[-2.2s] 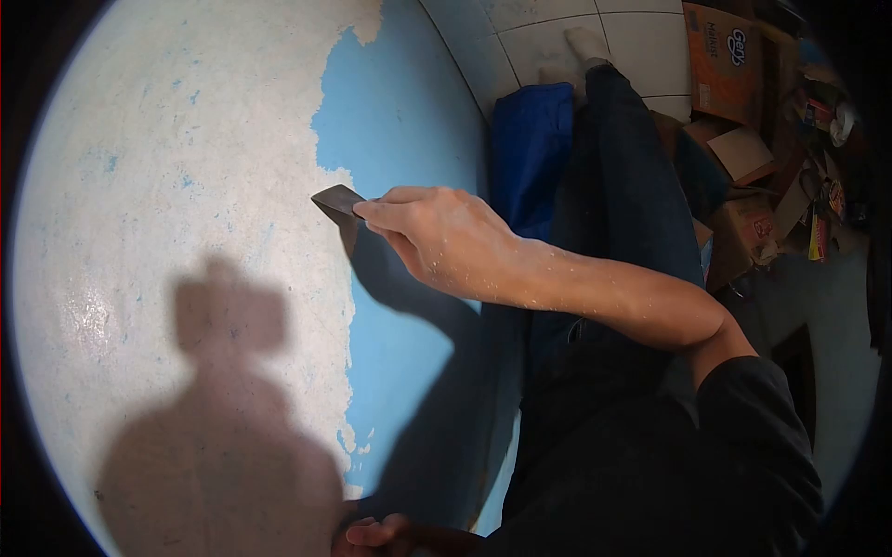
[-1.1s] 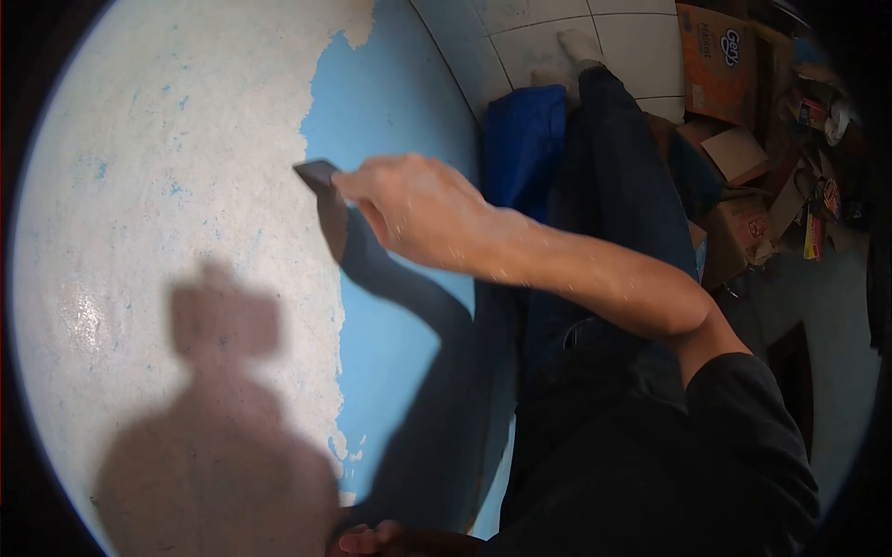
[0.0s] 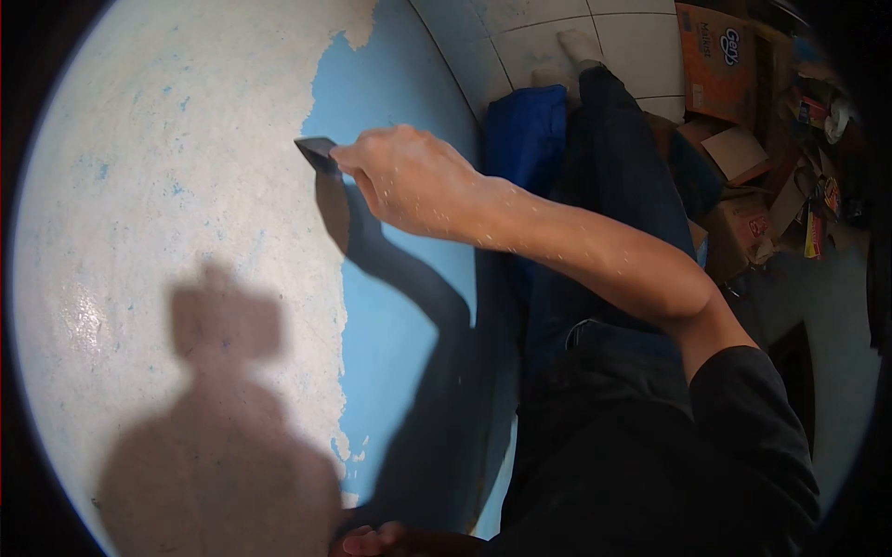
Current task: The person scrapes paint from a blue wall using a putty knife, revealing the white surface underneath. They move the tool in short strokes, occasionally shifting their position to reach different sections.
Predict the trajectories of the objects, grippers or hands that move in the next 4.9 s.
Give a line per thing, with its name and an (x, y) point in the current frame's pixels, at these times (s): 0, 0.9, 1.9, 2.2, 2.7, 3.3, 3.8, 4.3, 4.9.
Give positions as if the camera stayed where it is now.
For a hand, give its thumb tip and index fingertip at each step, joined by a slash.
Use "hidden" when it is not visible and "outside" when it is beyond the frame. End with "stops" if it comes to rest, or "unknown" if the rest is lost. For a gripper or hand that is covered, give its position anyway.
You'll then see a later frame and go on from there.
metal putty knife: (322, 148) (343, 164) (346, 205) (346, 201) (343, 162) (338, 179) (333, 174) (329, 187) (326, 176)
left hand: (323, 548)/(355, 536) (352, 537)/(362, 534) (346, 541)/(367, 531) (353, 539)/(370, 534) (317, 544)/(362, 536) stops
right hand: (367, 176)/(350, 163) (382, 194)/(365, 179) (386, 234)/(371, 218) (383, 219)/(368, 202) (381, 201)/(363, 183) (382, 210)/(365, 193) (374, 204)/(358, 187) (374, 214)/(357, 200) (370, 199)/(351, 186)

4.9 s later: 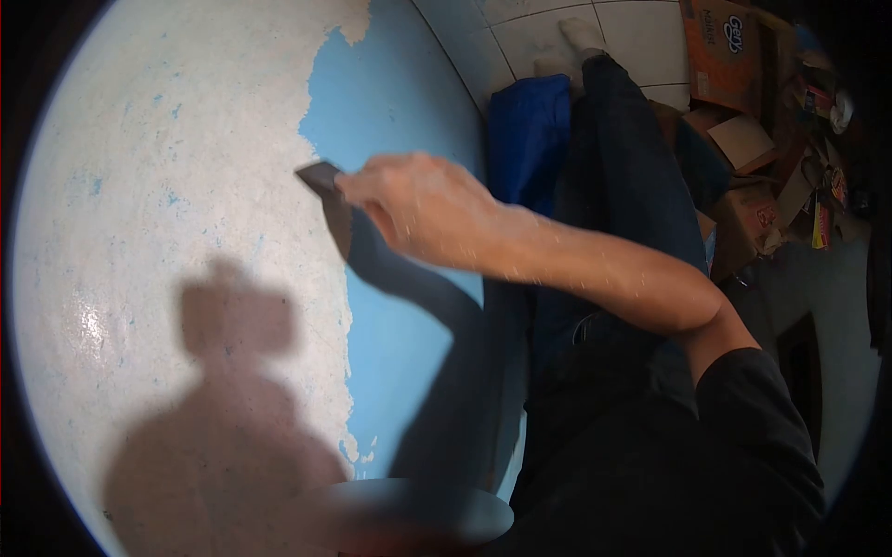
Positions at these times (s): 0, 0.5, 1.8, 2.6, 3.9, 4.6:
metal putty knife: (325, 177) (319, 170) (326, 135) (325, 128) (343, 174) (361, 150)
left hand: (328, 546)/(370, 534) (330, 545)/(369, 534) (349, 547)/(375, 534) (327, 543)/(368, 533) (350, 542)/(377, 533) (330, 544)/(373, 535)
right hand: (371, 198)/(352, 185) (364, 185)/(344, 174) (363, 152)/(350, 144) (358, 154)/(340, 142) (386, 197)/(362, 181) (397, 185)/(377, 166)

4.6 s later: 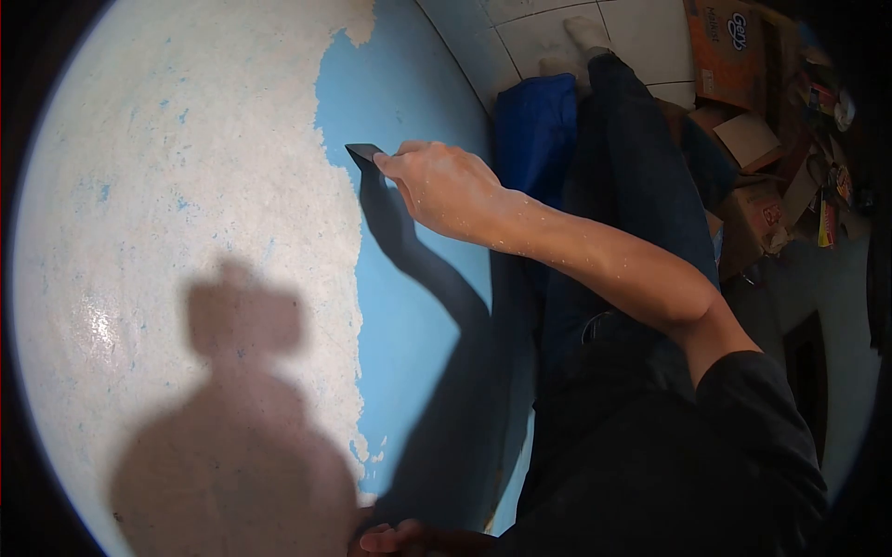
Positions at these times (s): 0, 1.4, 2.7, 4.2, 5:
metal putty knife: (369, 153) (360, 171) (353, 179) (349, 170) (348, 156)
left hand: (339, 543)/(382, 534) (332, 545)/(379, 535) (341, 548)/(378, 534) (339, 543)/(383, 534) (365, 543)/(382, 532)
right hand: (406, 187)/(385, 168) (401, 200)/(384, 184) (403, 224)/(381, 194) (397, 207)/(376, 190) (394, 190)/(376, 174)

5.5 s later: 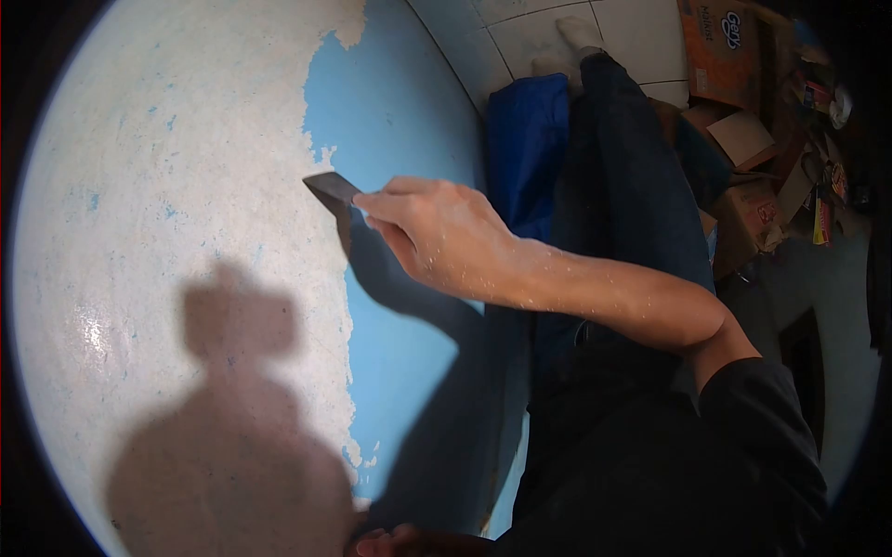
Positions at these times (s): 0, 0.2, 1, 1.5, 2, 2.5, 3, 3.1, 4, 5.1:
metal putty knife: (339, 188) (333, 154) (334, 151) (341, 176) (340, 169) (336, 132) (332, 157) (331, 128) (328, 129) (321, 136)
right hand: (386, 224)/(368, 208) (378, 199)/(362, 181) (379, 192)/(367, 176) (384, 205)/(371, 190) (388, 201)/(371, 190) (386, 168)/(368, 158) (382, 187)/(361, 173) (382, 161)/(363, 151) (378, 163)/(360, 156) (375, 163)/(357, 154)

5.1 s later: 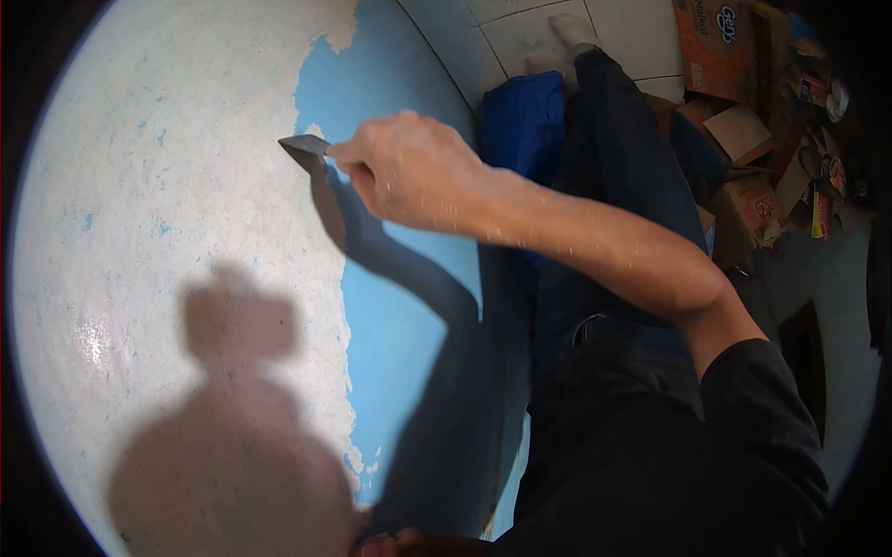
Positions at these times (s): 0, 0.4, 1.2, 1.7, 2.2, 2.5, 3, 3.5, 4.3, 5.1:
metal putty knife: (312, 145) (312, 142) (320, 121) (315, 135) (318, 156) (329, 170) (339, 165) (347, 144) (345, 163) (341, 132)
left hand: (359, 554)/(383, 542) (357, 555)/(383, 542) outside/(384, 545) (352, 548)/(379, 538) (359, 550)/(383, 541) (355, 551)/(383, 539) (334, 556)/(381, 542) (361, 549)/(387, 542) (341, 552)/(376, 540) (355, 554)/(380, 540)
right hand: (367, 171)/(349, 162) (354, 168)/(344, 159) (362, 156)/(348, 150) (359, 161)/(343, 153) (359, 182)/(348, 174) (375, 191)/(362, 181) (385, 191)/(369, 181) (386, 179)/(373, 170) (384, 184)/(372, 173) (382, 152)/(367, 145)

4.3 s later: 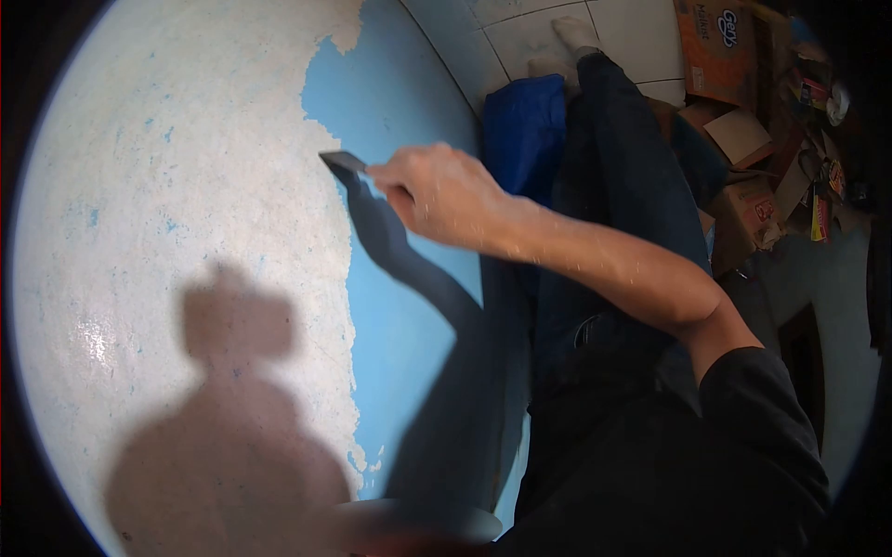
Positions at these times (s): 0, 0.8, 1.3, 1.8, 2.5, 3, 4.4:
metal putty knife: (351, 163) (348, 133) (344, 134) (342, 126) (333, 138) (327, 110) (342, 113)
right hand: (390, 185)/(378, 173) (388, 153)/(373, 146) (384, 152)/(368, 147) (384, 147)/(370, 140) (373, 161)/(360, 153) (367, 145)/(360, 148) (380, 142)/(369, 144)

